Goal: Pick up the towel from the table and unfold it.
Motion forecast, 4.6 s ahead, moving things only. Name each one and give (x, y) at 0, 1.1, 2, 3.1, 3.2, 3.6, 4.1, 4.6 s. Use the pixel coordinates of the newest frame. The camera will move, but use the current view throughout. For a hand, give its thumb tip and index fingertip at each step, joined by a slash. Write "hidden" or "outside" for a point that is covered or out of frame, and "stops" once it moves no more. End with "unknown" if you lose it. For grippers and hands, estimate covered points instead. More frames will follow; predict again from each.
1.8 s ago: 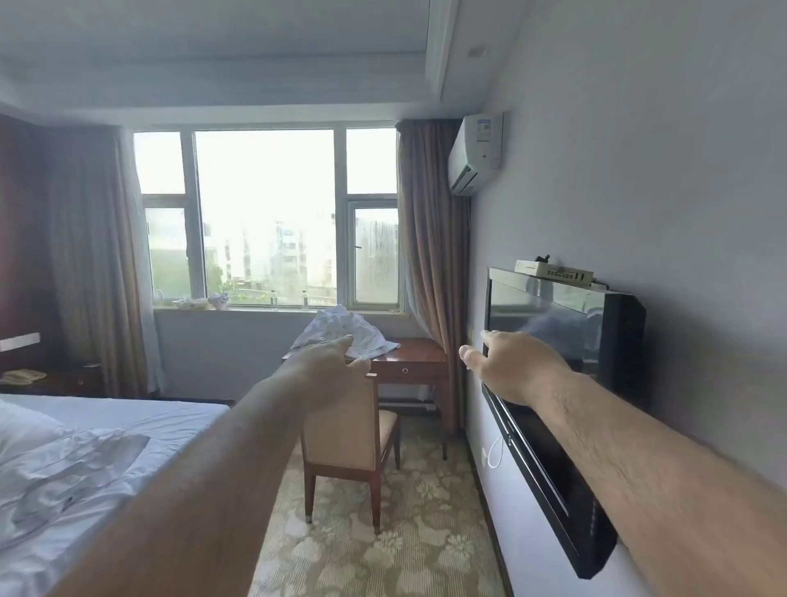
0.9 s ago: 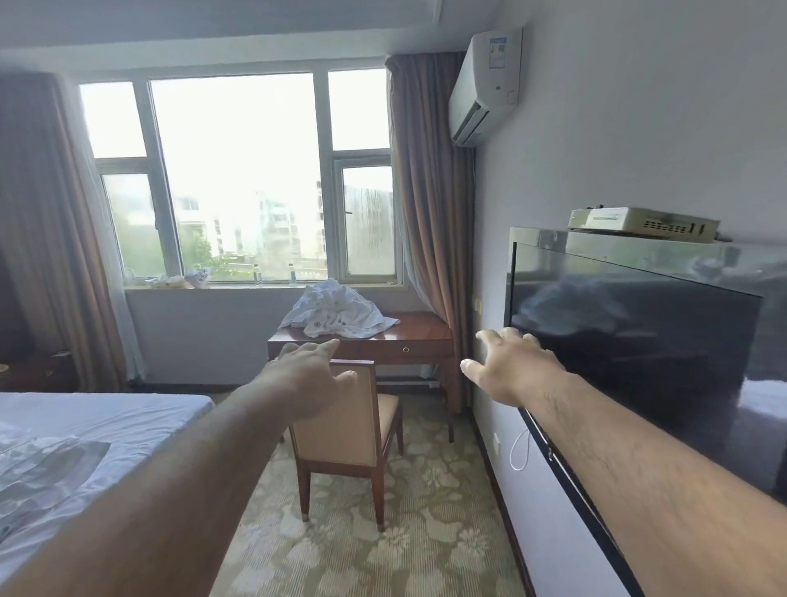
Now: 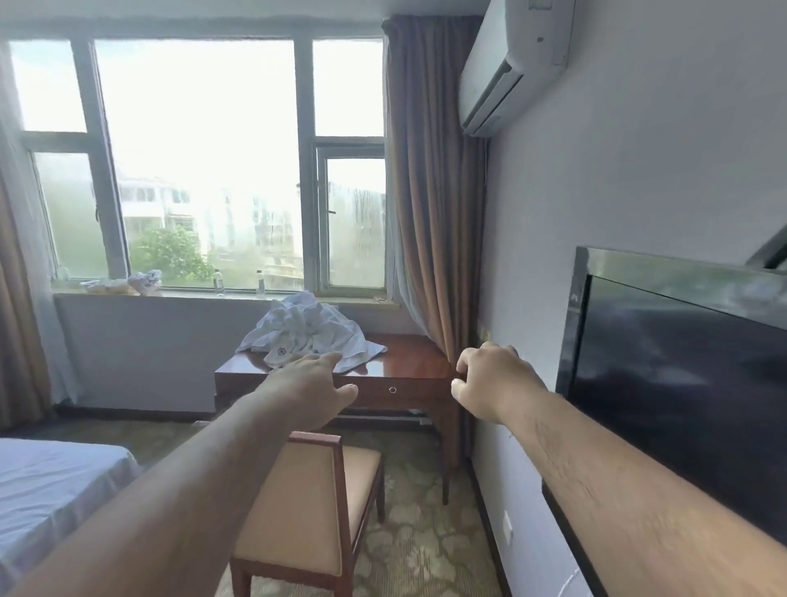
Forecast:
left hand: (355, 382)/(338, 347) (389, 291)/(381, 278) (367, 294)/(360, 288) (349, 290)/(340, 287) (349, 291)/(340, 289) (349, 302)/(340, 301) (335, 307)/(326, 306) (338, 315)/(330, 314)
right hand: (454, 377)/(458, 368) (432, 292)/(439, 295) (396, 285)/(400, 281) (376, 284)/(377, 282) (374, 286)/(376, 284) (377, 295)/(379, 293) (360, 303)/(361, 302) (365, 309)/(367, 309)

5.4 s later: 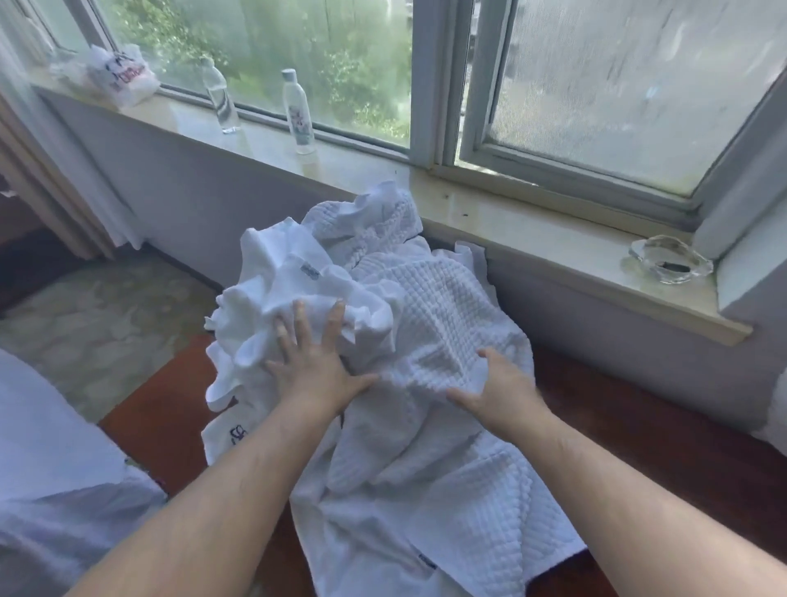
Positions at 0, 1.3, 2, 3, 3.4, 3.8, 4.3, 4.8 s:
white ribbed towel: (301, 283) (351, 338) outside outside stops
white towel with blue flower logo: (234, 437) (234, 437) (234, 437) (458, 512) (548, 405) (702, 368) (620, 392) (529, 362)
left hand: (381, 375)/(338, 299) (331, 356)/(318, 349) (758, 428)/(725, 419) (430, 514)/(432, 493) (512, 389)/(501, 391) (670, 354)/(671, 362) (597, 393)/(590, 381) (357, 326)/(334, 288)
right hand: (444, 387)/(478, 347) (429, 370)/(439, 382) outside (526, 546)/(526, 509) (631, 399)/(662, 427) (740, 431)/(736, 432) (667, 380)/(635, 375) (446, 324)/(466, 323)

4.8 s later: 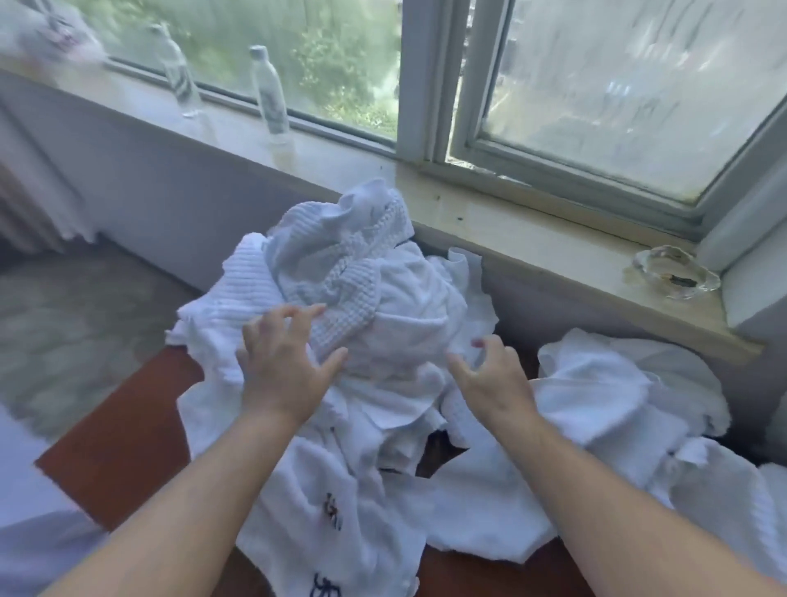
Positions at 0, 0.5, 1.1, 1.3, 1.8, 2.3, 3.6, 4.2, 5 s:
bunch of white waffle towels: (357, 289) (340, 281) (606, 380) outside (725, 419) (661, 404) outside stops
bunch of white towels with red logo: (326, 499) (326, 499) (326, 499) (326, 499) (326, 499) (326, 499) (307, 375) (365, 415) outside
left hand: (345, 352)/(318, 306) (323, 341)/(310, 332) (543, 419)/(539, 414) (734, 531)/(763, 571) (685, 446)/(661, 436) (639, 411)/(652, 404) (290, 461)/(285, 411) (378, 435)/(364, 399) outside
right hand: (448, 348)/(468, 344) (375, 311)/(398, 304) (710, 361)/(677, 349) outside outside (724, 471)/(741, 458) (395, 365)/(405, 328) (452, 369)/(460, 356) outside

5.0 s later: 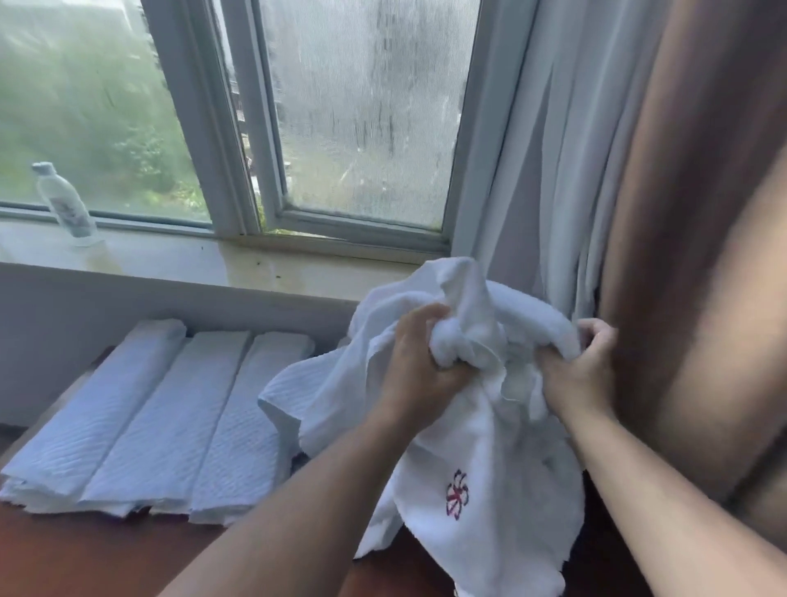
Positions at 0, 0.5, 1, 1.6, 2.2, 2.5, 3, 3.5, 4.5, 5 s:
bunch of white towels with red logo: (461, 382) (424, 396) (412, 388) (410, 379) (406, 380) (400, 381) (427, 381) (412, 374) (361, 408) (361, 408)
white waffle-weave towel: hidden hidden (429, 535) (429, 535) (429, 535) (429, 535) (429, 535) (429, 535) (429, 535) outside
left hand: (477, 364)/(447, 313) (446, 381)/(416, 332) (415, 379)/(392, 344) (419, 394)/(390, 356) (402, 380)/(389, 368) (369, 402)/(372, 394) (422, 420)/(425, 382) (417, 399)/(415, 378) (310, 558)/(316, 506) (305, 582)/(308, 531)
right hand: (540, 342)/(567, 328) (466, 371)/(489, 366) (457, 351)/(484, 344) (456, 347)/(453, 346) (447, 366)/(451, 353) (466, 391)/(469, 368) (485, 415)/(485, 417) (450, 415)/(460, 412) (391, 525)/(434, 495) (374, 537)/(377, 580)

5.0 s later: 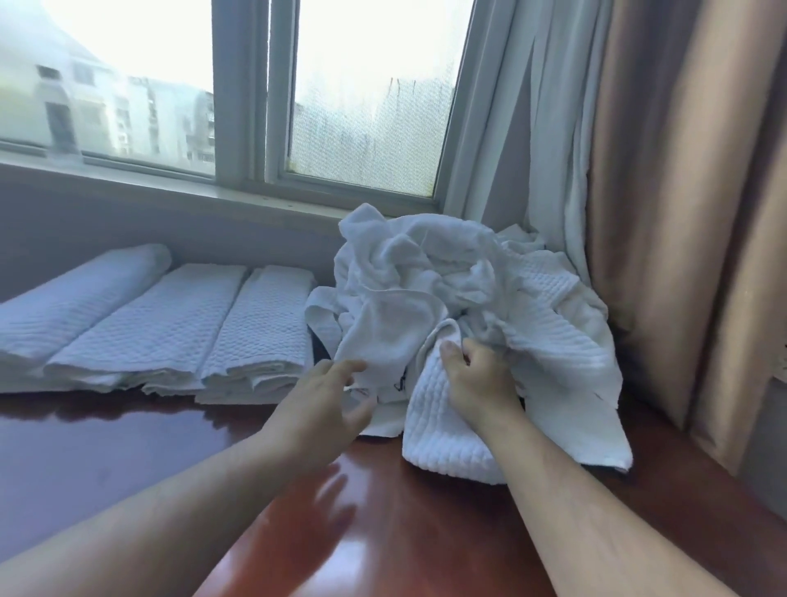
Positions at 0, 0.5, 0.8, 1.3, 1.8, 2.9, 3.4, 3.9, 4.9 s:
white waffle-weave towel: (445, 418) (456, 344) (432, 349) (411, 435) (448, 443) (341, 415) (344, 445) (354, 436) (298, 510)
left hand: (376, 396)/(370, 357) (446, 369)/(434, 308) (405, 352)/(387, 299) (343, 369)/(329, 382) (342, 457)/(386, 446) (287, 349)/(267, 374) (327, 474)/(318, 413) (317, 458)/(329, 391) (231, 541)/(229, 466)
right hand: (446, 342)/(459, 375) (470, 262)/(441, 280) (434, 261)/(402, 284) (418, 359)/(443, 401) (447, 337)/(483, 349) (383, 370)/(421, 400) (381, 398)/(383, 412) (380, 422)/(395, 433) (328, 531)/(367, 498)

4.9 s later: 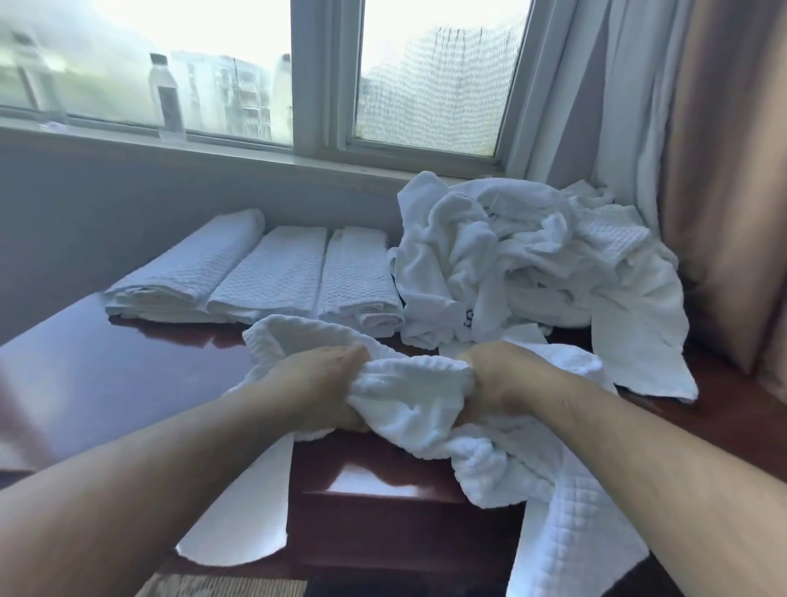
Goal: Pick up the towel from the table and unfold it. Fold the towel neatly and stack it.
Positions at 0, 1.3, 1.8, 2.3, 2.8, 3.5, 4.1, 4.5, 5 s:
white waffle-weave towel: (418, 406) (383, 446) (375, 454) (365, 473) (391, 468) (354, 475) (442, 473) (467, 468) (456, 474)
left hand: (373, 424)/(362, 375) (335, 391)/(335, 368) (329, 427)/(337, 398) (307, 427)/(303, 385) (324, 398)/(310, 367) (296, 392)/(285, 374) (496, 396)/(493, 367) (518, 404)/(497, 371) (504, 394)/(487, 372)
right hand: (443, 420)/(469, 402) (441, 400)/(457, 366) (389, 429)/(413, 403) (375, 404)/(392, 379) (394, 399)/(413, 372) (377, 383)/(389, 355) (563, 374)/(554, 369) (577, 379)/(555, 386) (535, 405)/(537, 416)

